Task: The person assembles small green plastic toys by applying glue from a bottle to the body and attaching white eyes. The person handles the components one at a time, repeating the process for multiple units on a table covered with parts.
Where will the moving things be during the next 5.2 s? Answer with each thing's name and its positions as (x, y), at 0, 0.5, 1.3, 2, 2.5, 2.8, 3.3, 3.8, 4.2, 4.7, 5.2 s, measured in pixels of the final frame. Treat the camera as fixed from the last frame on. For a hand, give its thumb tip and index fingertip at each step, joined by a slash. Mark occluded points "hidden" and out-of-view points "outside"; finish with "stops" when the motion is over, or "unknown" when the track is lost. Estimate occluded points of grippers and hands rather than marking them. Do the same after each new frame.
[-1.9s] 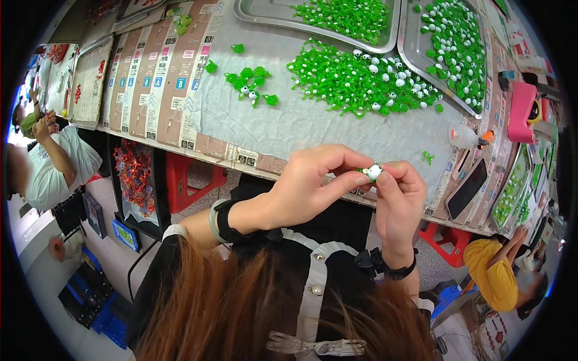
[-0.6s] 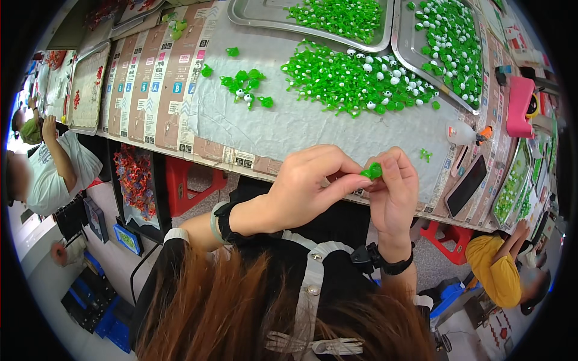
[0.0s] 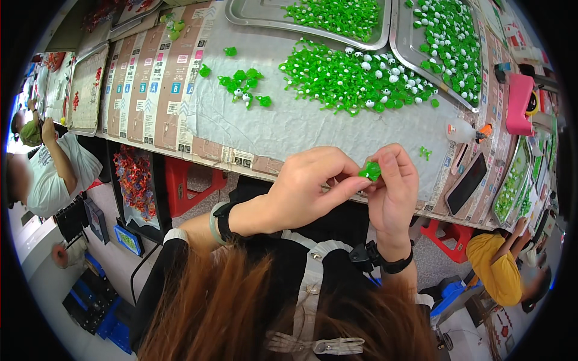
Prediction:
translucent glue bottle: (461, 132) (461, 132) (431, 163) (418, 185) (423, 190) (420, 188) (430, 186) (466, 137) stops
assembled green and white toy: (370, 171) (325, 135) (260, 90) stops
small green toy body: hidden hidden (345, 129) (349, 138) (348, 145) (348, 145) (348, 145) (332, 124) (337, 130) (346, 141) (357, 161)
green and white toy head: hidden hidden hidden hidden hidden hidden hidden hidden (371, 104) (383, 139) (366, 160)
left hand: (355, 179)/(351, 173) (293, 96)/(289, 88) (331, 133)/(341, 126) (332, 141)/(342, 137) (337, 148)/(340, 137) unknown
right hand: (389, 153)/(379, 156) (463, 154)/(478, 154) (441, 182)/(441, 156) (404, 203)/(439, 179) (424, 206)/(443, 181) (420, 204)/(440, 179) (447, 197)/(453, 176) (463, 140)/(480, 142) (380, 110)/(380, 101) (387, 144)/(384, 126) (371, 169)/(374, 154)

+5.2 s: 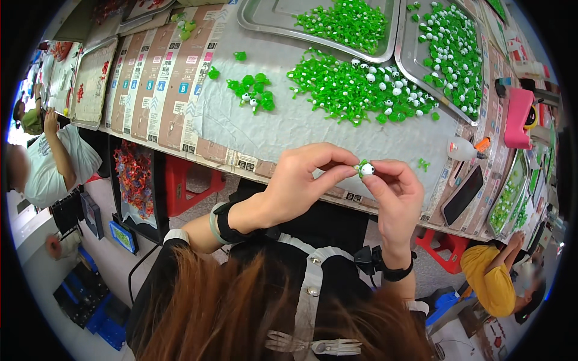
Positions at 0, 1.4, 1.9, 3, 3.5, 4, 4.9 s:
translucent glue bottle: (461, 149) (461, 149) (461, 149) (461, 149) (461, 149) (461, 149) (466, 175)
small green toy body: (358, 169) (359, 180) (364, 183) hidden (367, 179) (283, 113) (289, 75)
green and white toy head: (367, 169) (367, 178) (372, 182) (373, 172) (376, 175) (288, 110) (284, 69)
left hand: (348, 172)/(352, 162) (355, 185)/(363, 174) (358, 189)/(367, 173) (357, 185)/(364, 181) (357, 186)/(356, 179) (288, 119)/(280, 119) (320, 118)/(327, 108)
right hand: (371, 177)/(374, 163) (375, 181)/(372, 176) (378, 186)/(379, 179) (383, 186)/(382, 165) (389, 172)/(382, 169) (425, 170)/(426, 163) (464, 169)/(468, 151)

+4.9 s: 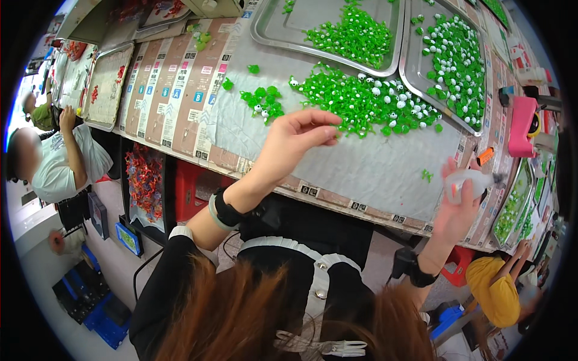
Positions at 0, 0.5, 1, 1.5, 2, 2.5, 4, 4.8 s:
translucent glue bottle: (468, 184) (412, 195) (403, 195) (412, 204) (408, 201) (471, 160) (461, 159) (461, 159)
small green toy body: (339, 132) (351, 151) (352, 154) (352, 156) (353, 158) (338, 144) (352, 158) (359, 171)
left hand: (328, 130)/(335, 120) (336, 150)/(346, 154) (337, 152)/(347, 156) (339, 154)/(345, 147) (339, 155)/(346, 149) (326, 141)/(334, 138) (342, 161)/(347, 152) (351, 174)/(355, 168)
right hand: (466, 179)/(470, 161) (398, 208)/(432, 189) (386, 212)/(426, 193) (398, 220)/(433, 202) (394, 217)/(427, 200) (467, 165)/(479, 165) (378, 167)/(374, 155) (373, 178)/(373, 170)

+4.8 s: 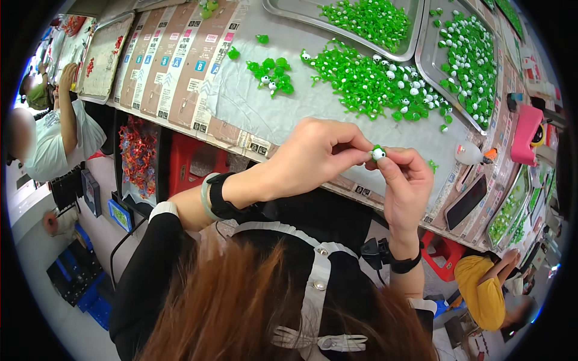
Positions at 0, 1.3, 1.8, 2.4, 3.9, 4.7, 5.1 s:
small green toy body: (371, 153) hidden (380, 148) (379, 156) hidden (381, 154) (383, 163)
green and white toy head: (379, 153) (395, 130) (389, 148) (387, 154) (384, 147) (392, 155) (390, 161)
left hand: (363, 156)/(368, 149) (385, 140)/(387, 115) (373, 155)/(384, 133) (375, 163)/(382, 142) (369, 142)/(377, 144) (376, 161)/(384, 144) (369, 167)/(379, 155)
right hand: (385, 161)/(386, 154) (400, 136)/(398, 130) (396, 154)/(397, 144) (391, 160)/(395, 151) (396, 146)/(390, 147) (398, 162)/(399, 150) (396, 167)/(397, 158)

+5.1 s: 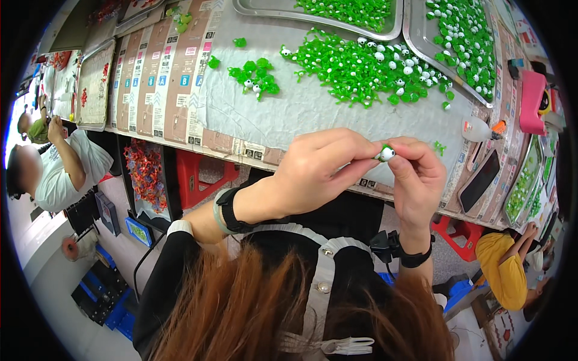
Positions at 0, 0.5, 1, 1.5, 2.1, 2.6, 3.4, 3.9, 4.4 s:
bunch of assembled green toys: (253, 77) (253, 77) (253, 77) (253, 77) (253, 77) (253, 77) (262, 71) (218, 52) (226, 64)
left hand: (365, 161)/(373, 148) (360, 158)/(368, 146) (360, 156)/(366, 143) (359, 156)/(366, 143) (368, 163)/(374, 139) (367, 157)/(369, 147) (283, 87)/(277, 73) (277, 55)/(284, 41) (303, 78)/(308, 69)
right hand: (394, 158)/(394, 148) (388, 156)/(384, 146) (386, 152)/(381, 143) (385, 153)/(381, 144) (393, 151)/(397, 135) (398, 145)/(389, 139) (289, 349)/(267, 340) outside (478, 135)/(494, 137)

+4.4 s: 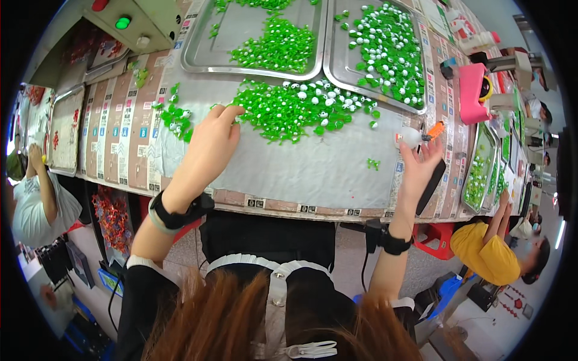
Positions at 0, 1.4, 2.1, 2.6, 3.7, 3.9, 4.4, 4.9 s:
translucent glue bottle: (409, 138) (340, 192) (344, 197) (337, 194) (400, 135) stops
small green toy body: hidden (279, 161) (277, 164) (277, 165) (284, 167) (283, 173) (292, 180) (291, 185)
green and white toy head: (373, 125) (373, 125) (373, 125) (373, 125) (375, 128) (362, 139) (308, 180) (299, 183)
left hand: (237, 126)/(240, 117) (264, 164)/(274, 160) (265, 166)/(271, 157) (265, 166)/(271, 158) (271, 167)/(280, 163) (270, 172)/(279, 168) (281, 186)/(284, 176) (282, 191)/(284, 180)
right hand: (410, 142)/(429, 138) (322, 208)/(359, 185) (334, 213)/(366, 189) (332, 210)/(360, 189) (376, 130)/(378, 123) (355, 160)/(352, 154) (314, 186)/(311, 168) (308, 190)/(308, 180)

